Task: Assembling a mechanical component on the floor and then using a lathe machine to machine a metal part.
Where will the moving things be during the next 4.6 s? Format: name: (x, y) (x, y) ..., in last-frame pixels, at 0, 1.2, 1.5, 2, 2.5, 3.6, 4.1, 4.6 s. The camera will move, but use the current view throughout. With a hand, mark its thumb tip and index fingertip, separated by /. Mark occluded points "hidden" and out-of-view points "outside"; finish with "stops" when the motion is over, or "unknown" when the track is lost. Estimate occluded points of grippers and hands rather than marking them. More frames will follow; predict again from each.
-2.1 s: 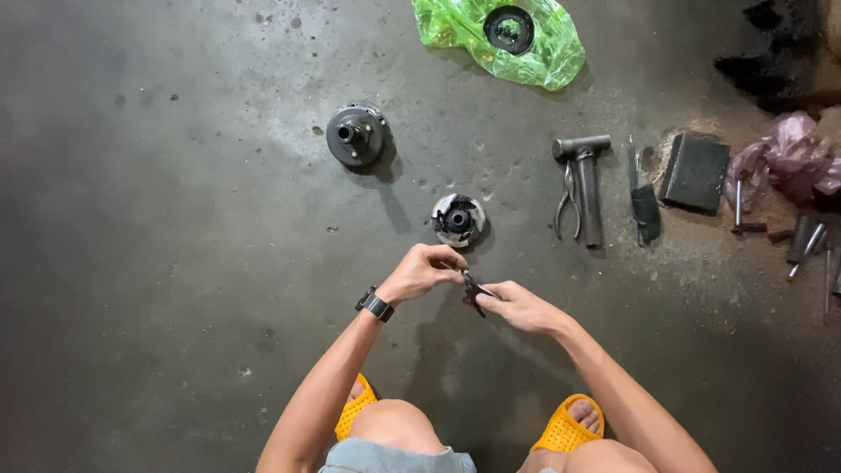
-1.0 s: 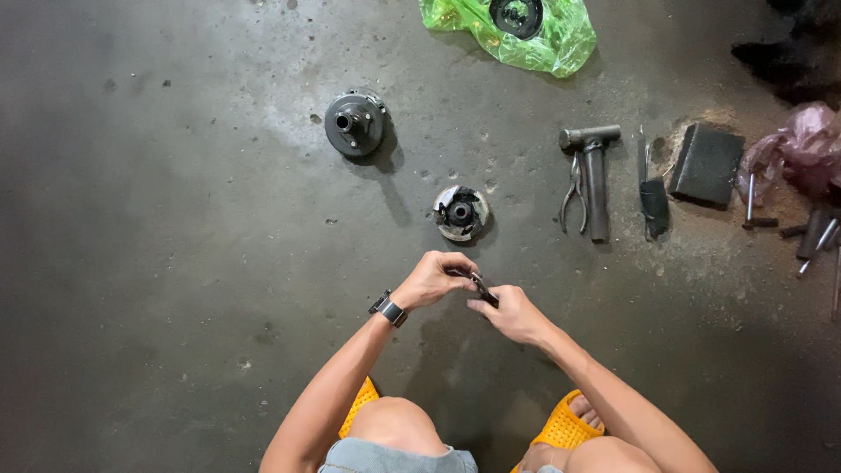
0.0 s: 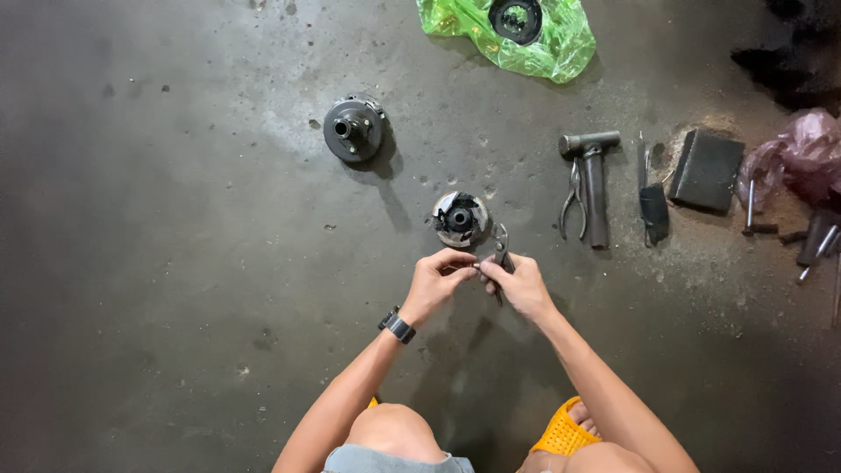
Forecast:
slip-joint pliers: (502, 255) (499, 254) (505, 253) (503, 252) (495, 233) (525, 258) stops
thin metal pick tool: (647, 223) (647, 223) (647, 223) (647, 223) (647, 223) (647, 223) (642, 190) (662, 176)
left hand: (471, 270)/(473, 260) (438, 242)/(436, 240) (467, 239)/(463, 233) (475, 237)/(472, 230) (474, 238)/(472, 229) (470, 250)/(459, 194) stops
right hand: (486, 264)/(483, 270) (492, 259)/(488, 244) (496, 260)/(484, 256) (496, 260)/(491, 269) (493, 240)/(490, 246) (664, 171)/(665, 168) (649, 180)/(654, 182) (690, 149)/(702, 143)

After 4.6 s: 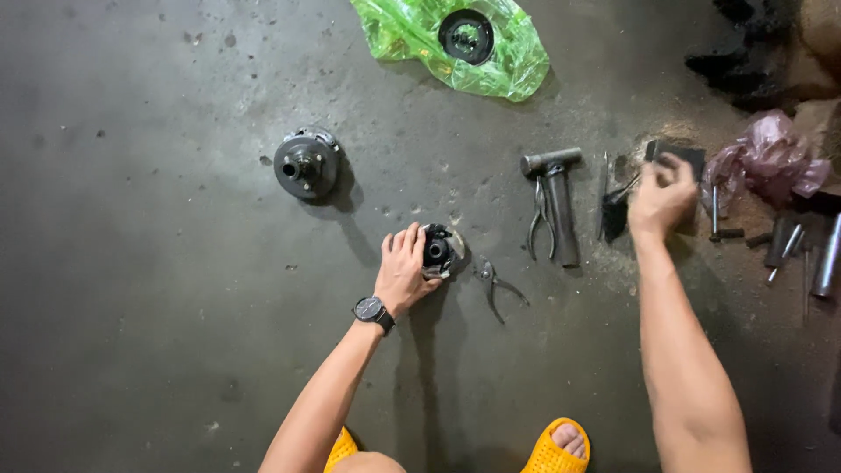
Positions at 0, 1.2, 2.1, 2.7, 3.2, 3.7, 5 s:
round centrifugal clutch assembly: (438, 251) (444, 295) (448, 293) (444, 279) (450, 301) (463, 296) (457, 297)
thin metal pick tool: (624, 191) (448, 291) (446, 295) hidden hidden (505, 285) (457, 300)
left hand: (436, 282)/(420, 230) (434, 300)/(422, 271) (431, 296)/(424, 279) (429, 285)/(425, 277) (440, 287)/(429, 279) (449, 315)/(458, 269) (442, 300)/(431, 280)
right hand: (649, 163)/(661, 157) (455, 292)/(461, 290) (449, 298)/(450, 297) (432, 298)/(436, 298) (423, 276)/(424, 269) (514, 295)/(520, 293) (464, 311)/(463, 312)

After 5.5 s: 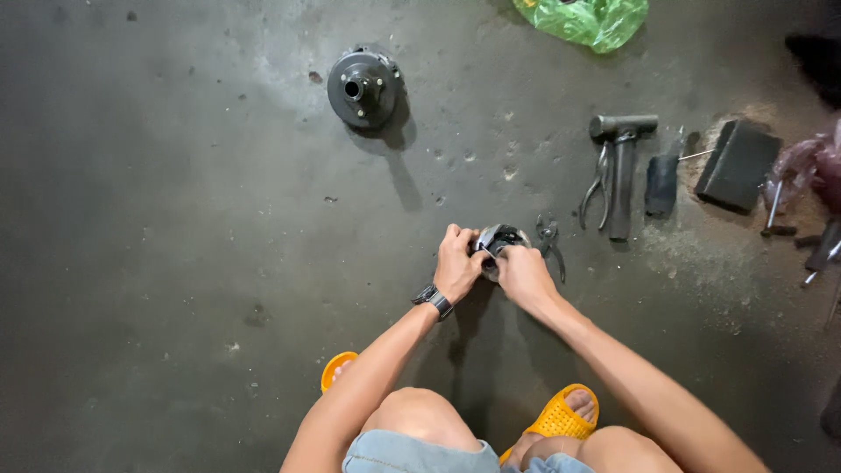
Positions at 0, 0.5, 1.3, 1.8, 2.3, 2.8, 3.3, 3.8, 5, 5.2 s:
round centrifugal clutch assembly: (499, 250) (510, 242) (502, 258) (502, 253) (496, 259) (503, 255) (506, 256) (504, 254) (503, 266) (503, 266)
thin metal pick tool: (489, 252) hidden hidden (529, 254) (497, 255) (494, 261) (492, 261) (494, 259) (513, 268) (509, 267)
left hand: (484, 252)/(477, 236) (470, 236)/(468, 241) (484, 256)/(477, 237) (505, 285)/(473, 243) (484, 271)/(467, 238) (485, 256)/(481, 233) (485, 255)/(483, 234) (486, 254)/(484, 233) (493, 268)/(483, 248) (490, 270)/(483, 246)
right hand: (499, 260)/(501, 262) (473, 253)/(474, 251) (519, 233)/(522, 231) (538, 260)/(540, 255) (507, 256)/(511, 253) (504, 269)/(503, 268) (500, 270)/(495, 270) (499, 265)/(497, 267) (525, 271)/(529, 274) (526, 270)/(529, 270)

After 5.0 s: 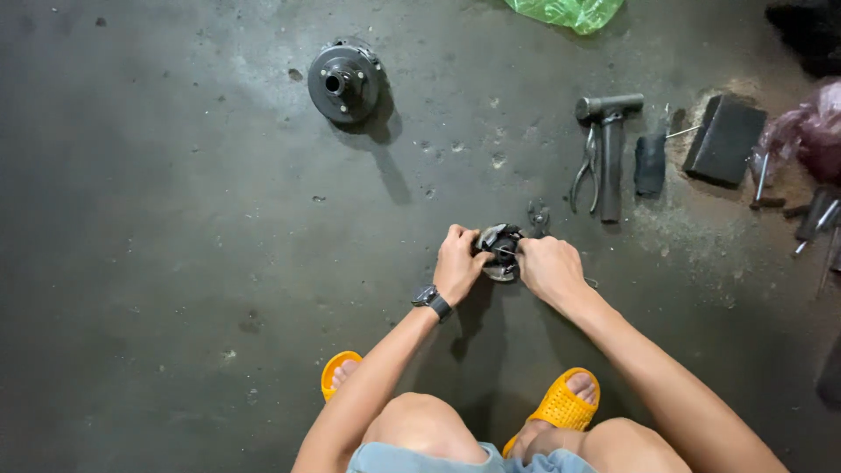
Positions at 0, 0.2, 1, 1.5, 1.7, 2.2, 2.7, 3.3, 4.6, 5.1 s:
round centrifugal clutch assembly: (499, 252) (499, 251) (501, 252) (500, 249) (503, 248) (498, 261) (483, 235) (486, 227) (484, 221) (477, 214)
slip-joint pliers: (539, 221) (539, 221) (539, 221) (539, 221) (539, 221) (539, 221) (539, 221) (549, 250) (524, 230) (542, 216)
thin metal pick tool: (510, 254) (505, 252) (495, 255) (490, 253) (489, 250) (533, 242) (577, 234) (599, 271) stops
left hand: (489, 254)/(479, 235) (487, 257)/(479, 233) (485, 254)/(479, 233) (485, 250)/(477, 234) (484, 249)/(476, 236) (477, 232)/(471, 234) (467, 221)/(463, 210) (489, 257)/(474, 196) (486, 252)/(472, 191) (493, 242)/(457, 182)
right hand: (522, 256)/(526, 259) (522, 255)/(525, 255) (509, 263)/(508, 262) (499, 260)/(500, 259) (498, 256)/(501, 257) (480, 240)/(479, 238) (586, 245)/(591, 248) (544, 259)/(557, 253) (511, 215)/(507, 218) (541, 202)/(529, 197)

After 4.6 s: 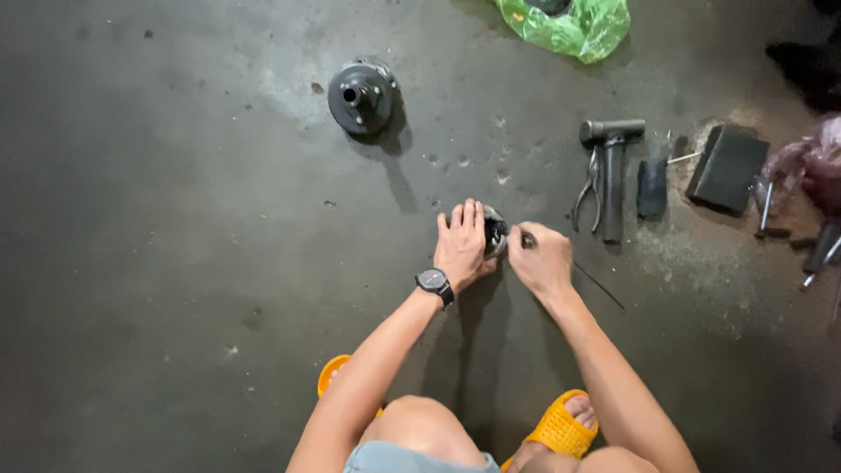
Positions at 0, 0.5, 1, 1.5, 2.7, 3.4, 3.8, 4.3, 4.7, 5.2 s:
round centrifugal clutch assembly: (488, 234) (481, 225) (483, 231) (484, 222) (478, 219) (455, 230) (476, 247) (481, 252) (460, 224) (444, 226)
slip-joint pliers: (523, 239) (540, 224) (511, 238) (521, 227) (643, 217) stops
dark oil bottle with thin nozzle: (652, 188) (652, 188) (652, 188) (652, 188) (668, 169) (545, 274) (550, 267) (557, 270) (599, 224) (670, 199)
pincers with curved silver handles: (589, 189) (589, 189) (589, 189) (589, 189) (589, 189) (589, 189) (589, 189) (589, 189) (589, 189) (603, 171)
left hand: (489, 264)/(477, 204) (496, 254)/(463, 194) (480, 254)/(477, 201) (491, 248)/(468, 189) (465, 252)/(483, 189) (478, 269)/(444, 181) (484, 281)/(478, 203) (485, 295)/(487, 212) (463, 257)/(466, 191) (442, 250)/(454, 198)
right hand: (513, 226)/(509, 230) (541, 212)/(530, 208) (504, 224)/(504, 222) (521, 209)/(515, 201) (644, 187)/(675, 170) (535, 279)/(518, 248) (531, 260)/(516, 251) (532, 257)/(527, 268) (583, 241)/(583, 214) (577, 193)/(587, 188)

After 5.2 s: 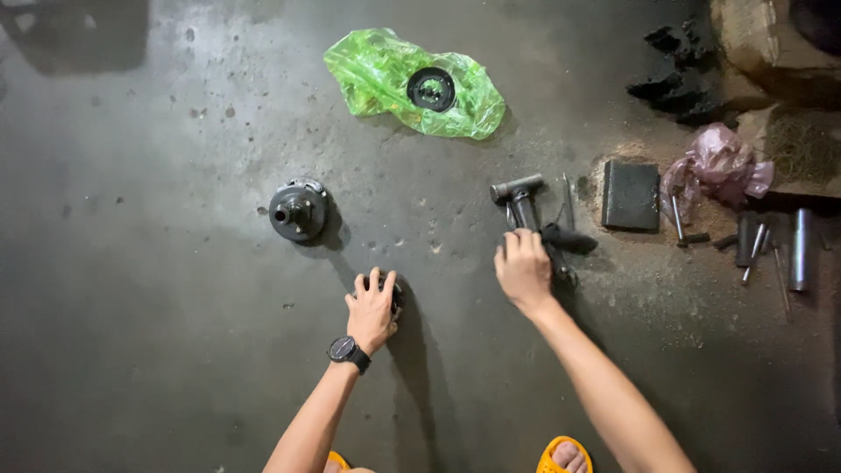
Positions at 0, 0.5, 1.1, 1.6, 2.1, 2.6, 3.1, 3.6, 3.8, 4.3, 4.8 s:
round centrifugal clutch assembly: (389, 300) (390, 296) (389, 297) (388, 298) (386, 299) (390, 255) hidden hidden hidden hidden hidden
pincers with curved silver handles: (511, 221) (542, 237) (558, 215) (558, 215) hidden hidden hidden hidden hidden hidden hidden
left hand: (392, 322)/(391, 273) (389, 325)/(392, 271) (390, 326)/(392, 271) (390, 327)/(392, 272) (388, 330)/(390, 270) (399, 284)/(388, 217) unknown
right hand: (500, 243)/(508, 237) (543, 263)/(545, 246) (545, 328)/(554, 320) (535, 235)/(567, 216) (521, 237)/(561, 206) (509, 210)/(534, 182) unknown

